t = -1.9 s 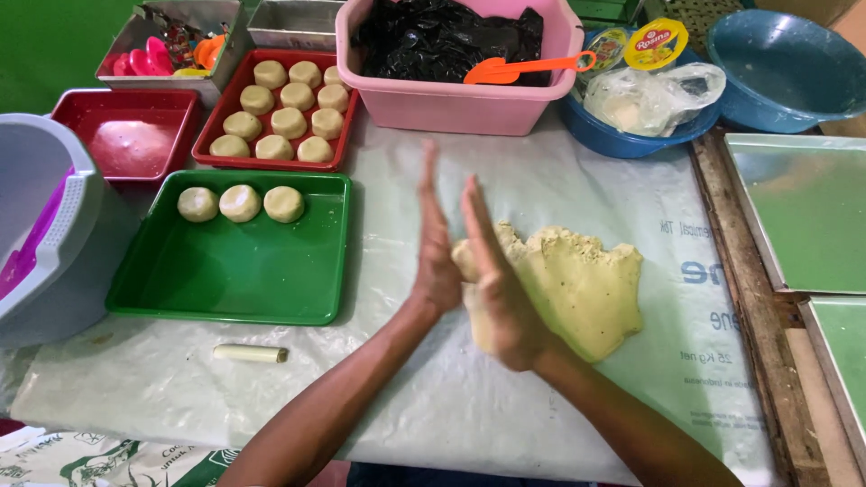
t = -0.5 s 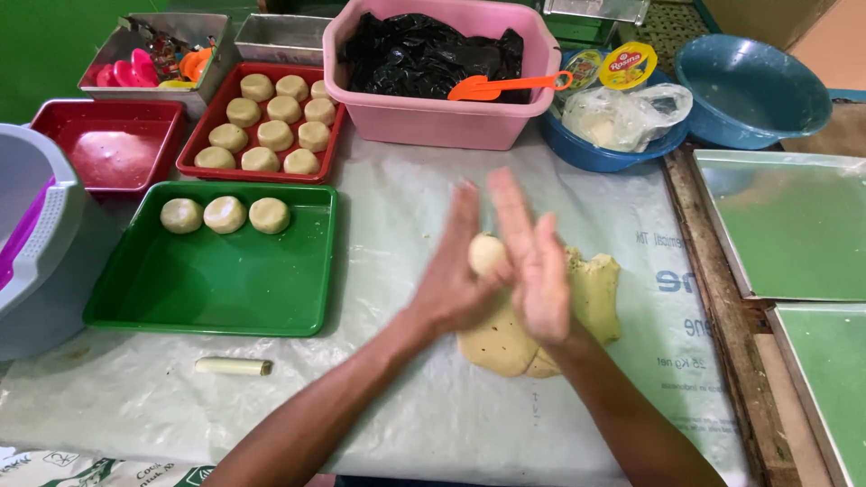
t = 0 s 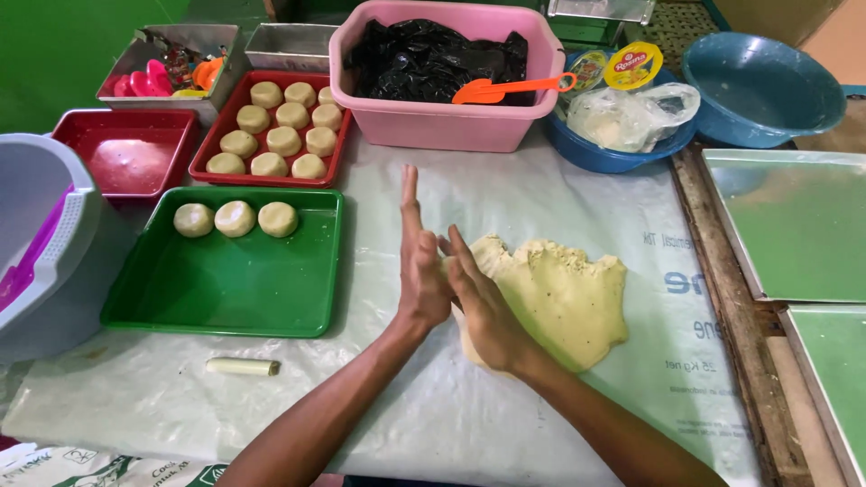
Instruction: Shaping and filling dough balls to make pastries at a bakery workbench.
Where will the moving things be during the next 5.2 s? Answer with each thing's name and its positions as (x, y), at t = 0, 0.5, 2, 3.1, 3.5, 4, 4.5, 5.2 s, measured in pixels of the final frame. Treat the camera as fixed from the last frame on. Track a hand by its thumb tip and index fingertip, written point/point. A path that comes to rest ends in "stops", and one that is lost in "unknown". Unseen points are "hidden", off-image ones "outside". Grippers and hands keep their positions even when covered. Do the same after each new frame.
round pale dough ball: (447, 271) (513, 272) (475, 271) (451, 273) (522, 272) (481, 268) (471, 270) hidden
left hand: (427, 233)/(413, 169) (529, 343)/(510, 198) (456, 285)/(452, 175) (417, 216)/(414, 167) (536, 323)/(498, 201) (485, 246)/(435, 170) (464, 250)/(432, 163) (473, 247)/(444, 169)
right hand: (454, 259)/(452, 222) (538, 216)/(501, 186) (481, 253)/(460, 211) (458, 274)/(449, 226) (550, 219)/(525, 172) (508, 242)/(479, 197) (491, 255)/(453, 223) (486, 240)/(464, 212)

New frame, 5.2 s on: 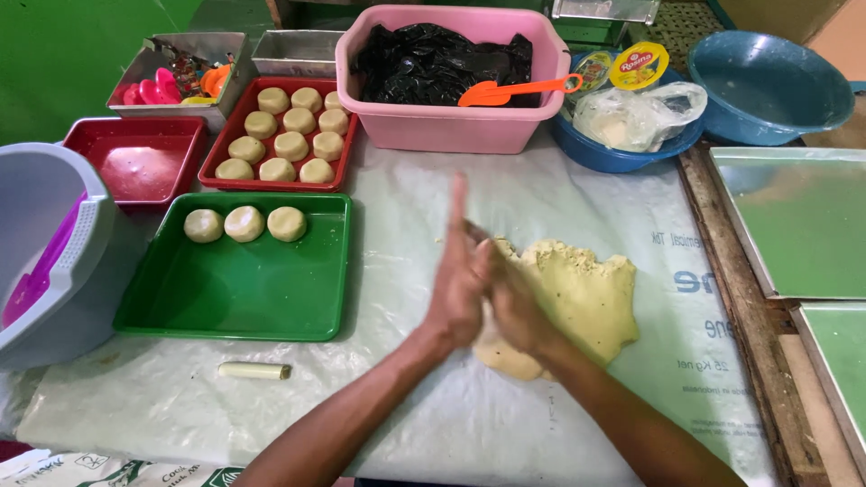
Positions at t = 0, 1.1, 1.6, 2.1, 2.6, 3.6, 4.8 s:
left hand: (477, 251)/(448, 174) (502, 251)/(512, 242) (509, 269)/(491, 204) (506, 259)/(487, 197) (510, 257)/(487, 198) (514, 263)/(479, 198) (522, 275)/(486, 199)
right hand: (490, 244)/(468, 216) (474, 266)/(490, 198) (470, 267)/(481, 210) (464, 278)/(473, 252) (464, 286)/(470, 256) (473, 267)/(482, 241) (469, 270)/(479, 257)

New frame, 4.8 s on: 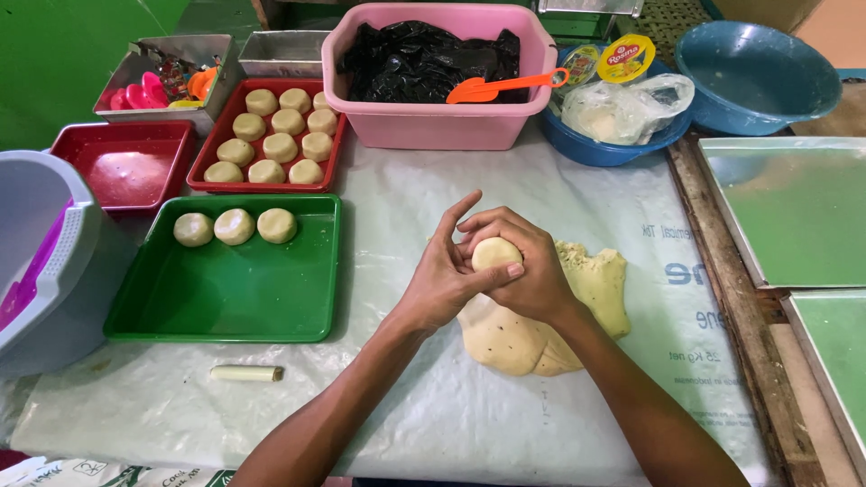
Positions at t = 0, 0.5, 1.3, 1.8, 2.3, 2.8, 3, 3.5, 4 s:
round pale dough ball: (497, 258) (497, 241) (507, 254) (498, 252) (482, 228) (301, 166) (257, 229) (280, 238) (281, 236)
left hand: (512, 270)/(475, 195) (505, 251)/(468, 192) (505, 257)/(483, 207) (516, 268)/(473, 201) (494, 249)/(431, 197) (471, 283)/(445, 231) (452, 285)/(452, 245) (458, 276)/(456, 252) (468, 284)/(464, 273)
right hand: (459, 267)/(468, 253) (469, 266)/(469, 220) (469, 258)/(481, 247) (474, 261)/(471, 231) (480, 240)/(487, 202) (334, 198)/(319, 141) (276, 248)/(260, 215) (307, 243)/(281, 220) (304, 241)/(285, 215)

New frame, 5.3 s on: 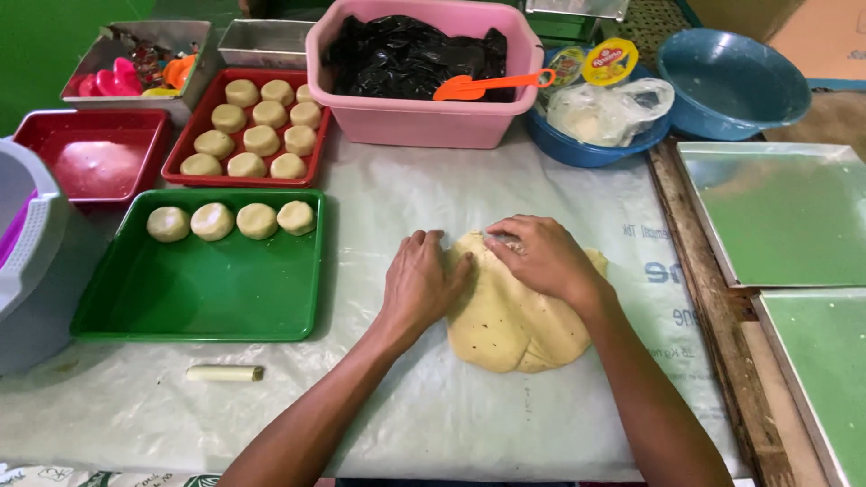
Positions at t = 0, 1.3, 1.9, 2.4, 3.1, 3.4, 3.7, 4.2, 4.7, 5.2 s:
small lump of pale dough: hidden hidden (531, 225) (547, 233) (577, 249) (478, 238) (435, 258) (423, 248) (424, 256) (445, 269)
left hand: (467, 261)/(442, 244) (504, 292)/(499, 287) (507, 301)/(500, 293) (505, 297)/(503, 287) (487, 263)/(491, 253) (439, 232)/(478, 231) (405, 214)/(462, 204) (452, 224)/(461, 239) (423, 212)/(438, 265) (445, 251)/(456, 243)
right hand: (494, 244)/(489, 236) (490, 220)/(507, 241) (549, 190)/(535, 235) (578, 191)/(548, 235) (625, 191)/(587, 244) (516, 217)/(489, 212) (459, 258)/(443, 241) (471, 238)/(463, 215) (513, 210)/(505, 218) (531, 260)/(522, 237)

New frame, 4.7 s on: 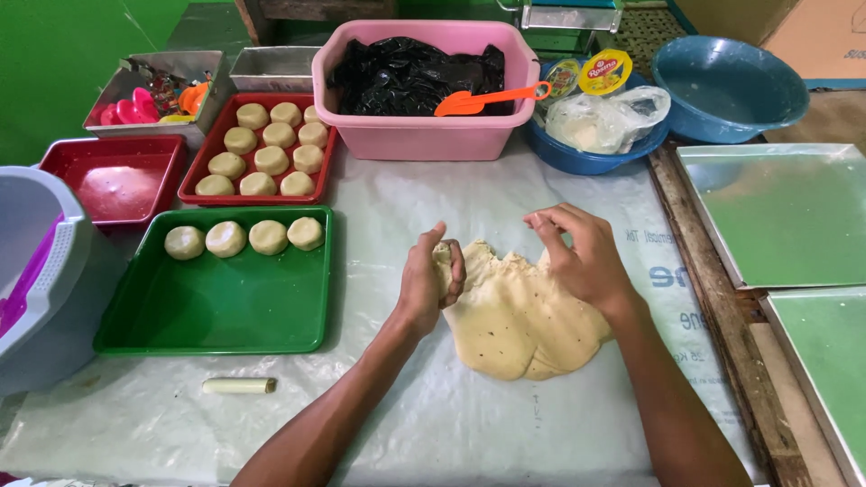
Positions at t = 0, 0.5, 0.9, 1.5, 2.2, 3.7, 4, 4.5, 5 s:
small lump of pale dough: (442, 266) (462, 279) (461, 280) (460, 281) (459, 266) (458, 275) stops
left hand: (442, 223)/(456, 276) (462, 262)/(473, 253) (464, 263)/(474, 259) (467, 248)/(483, 261) (478, 242)/(484, 231) (466, 237)/(476, 260) (458, 229)/(465, 266) (448, 230)/(458, 277) (460, 261)/(471, 243)
right hand: (533, 221)/(524, 229) (550, 272)/(540, 249) (550, 260)/(540, 258) (553, 218)/(553, 204) (510, 247)/(511, 214) (542, 281)/(511, 258) (533, 284)/(510, 271) (505, 266)/(495, 253) (502, 268)/(496, 263)

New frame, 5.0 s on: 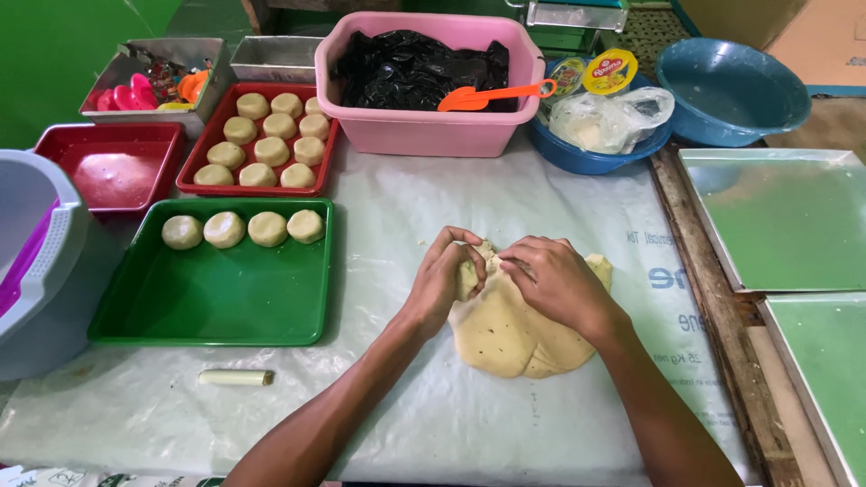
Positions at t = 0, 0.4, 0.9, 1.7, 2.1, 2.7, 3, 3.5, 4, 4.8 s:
small lump of pale dough: (467, 276) (477, 253) (460, 263) (458, 266) (458, 274) (456, 269) (454, 271) (451, 275) (450, 280) (462, 283)
left hand: (464, 257)/(476, 239) (495, 272)/(489, 231) (461, 246)/(482, 236) (478, 238)/(475, 254) (466, 245)/(478, 232) (471, 234)/(479, 250) (461, 230)/(457, 279) (463, 240)/(462, 260) (464, 242)/(453, 277) (469, 239)/(489, 251)
right hand: (506, 266)/(500, 261) (508, 265)/(501, 263) (515, 268)/(506, 261) (523, 258)/(512, 258) (519, 241)/(517, 228) (490, 258)/(485, 250) (515, 239)/(508, 231) (522, 264)/(520, 258) (512, 260)/(513, 265) (480, 277)/(469, 261)

